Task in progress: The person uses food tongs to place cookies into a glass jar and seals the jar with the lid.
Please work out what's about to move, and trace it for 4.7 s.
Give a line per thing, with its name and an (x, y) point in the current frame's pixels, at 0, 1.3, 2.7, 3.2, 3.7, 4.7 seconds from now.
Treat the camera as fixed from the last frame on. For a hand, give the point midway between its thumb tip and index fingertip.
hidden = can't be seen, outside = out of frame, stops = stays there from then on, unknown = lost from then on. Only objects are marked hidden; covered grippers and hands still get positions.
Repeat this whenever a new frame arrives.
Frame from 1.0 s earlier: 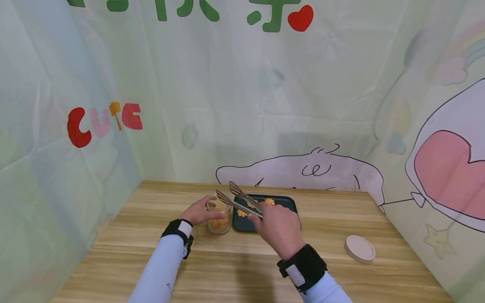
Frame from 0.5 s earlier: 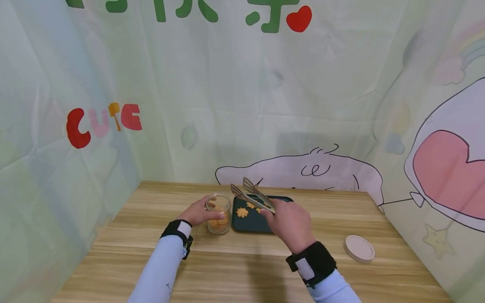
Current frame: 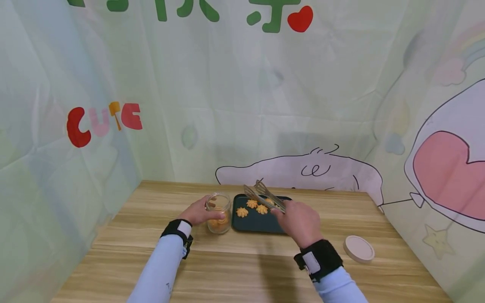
metal food tongs: (267, 198) (287, 214) (289, 219) (290, 219) (289, 217) (276, 201)
flower-shaped cookie: hidden (276, 208) (278, 215) (279, 213) (277, 209) (264, 191)
right hand: (282, 212) (301, 231) (303, 237) (304, 236) (302, 233) (290, 217)

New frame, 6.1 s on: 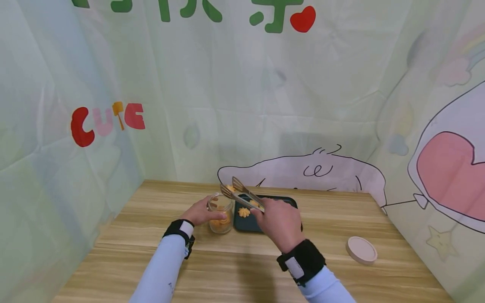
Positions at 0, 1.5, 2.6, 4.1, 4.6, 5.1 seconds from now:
metal food tongs: (245, 197) (263, 198) (275, 213) (282, 217) (282, 213) (281, 208)
flower-shaped cookie: (264, 209) (264, 209) (264, 209) (271, 212) (270, 207) (269, 201)
right hand: (262, 208) (279, 215) (289, 227) (296, 229) (297, 227) (297, 222)

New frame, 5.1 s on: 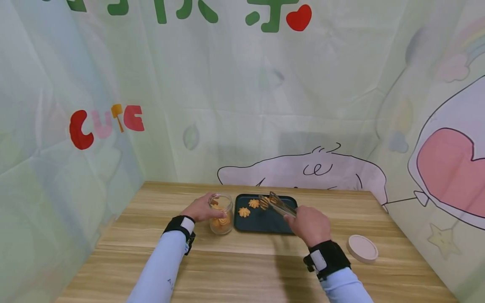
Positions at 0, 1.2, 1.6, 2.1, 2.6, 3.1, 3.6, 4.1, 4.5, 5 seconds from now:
metal food tongs: (280, 207) (253, 191) (244, 194) (246, 194) (251, 195) (255, 197) (260, 203) (257, 213) (254, 217) (254, 219)
flower-shaped cookie: (268, 200) (237, 182) (227, 184) hidden hidden hidden hidden hidden hidden hidden
right hand: (296, 221) (271, 209) (264, 210) (266, 212) (270, 212) (273, 213) (277, 220) (272, 228) (269, 229) (270, 233)

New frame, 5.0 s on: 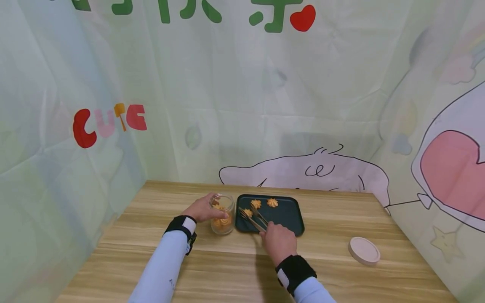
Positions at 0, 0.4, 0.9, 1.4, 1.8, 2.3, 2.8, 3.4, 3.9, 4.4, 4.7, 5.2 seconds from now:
metal food tongs: (255, 220) (258, 222) (264, 223) (268, 218) (269, 215) (266, 205) (259, 198) (244, 197) (245, 196) (257, 193) (265, 193) (267, 206)
flower-shaped cookie: (247, 213) (248, 215) (254, 216) (257, 209) (257, 204) (255, 193) (246, 187) (230, 186) hidden hidden hidden hidden
right hand: (271, 234) (273, 236) (278, 236) (282, 231) (283, 225) (282, 217) (275, 209) (261, 209) (262, 207) (273, 207) (280, 207) (282, 221)

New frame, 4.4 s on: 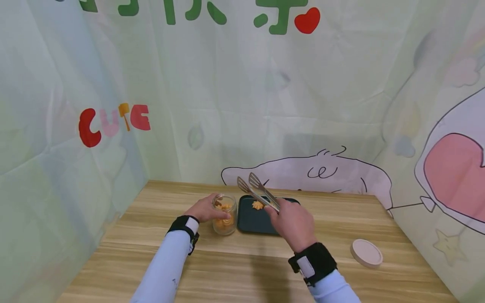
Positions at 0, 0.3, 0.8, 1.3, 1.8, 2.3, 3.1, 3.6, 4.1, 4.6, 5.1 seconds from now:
metal food tongs: (260, 194) (268, 194) (269, 207) (268, 209) (269, 215) (270, 220) (275, 216) (275, 209) (271, 204) (264, 199) (253, 199)
flower-shaped cookie: (258, 205) (258, 205) (258, 205) (258, 205) (260, 209) (261, 213) (265, 207) (264, 200) (260, 192) (251, 187) (239, 188)
right hand: (276, 208) (282, 208) (284, 222) (280, 222) (281, 229) (283, 232) (289, 225) (289, 221) (285, 216) (279, 210) (269, 210)

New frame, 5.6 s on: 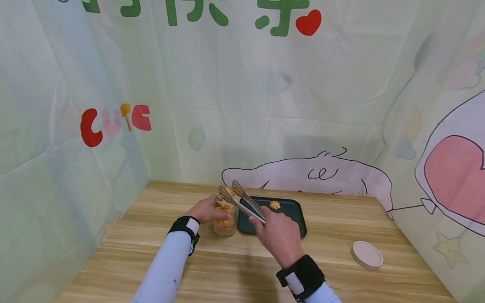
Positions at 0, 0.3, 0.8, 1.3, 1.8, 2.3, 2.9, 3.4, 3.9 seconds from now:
metal food tongs: (244, 203) (241, 204) (249, 201) (262, 198) (274, 202) (284, 208) (286, 210) (284, 213) (284, 219)
flower-shaped cookie: (230, 192) (225, 206) hidden hidden hidden hidden hidden hidden hidden
right hand: (260, 215) (259, 215) (265, 214) (277, 209) (287, 217) (297, 226) (297, 228) (297, 230) (297, 235)

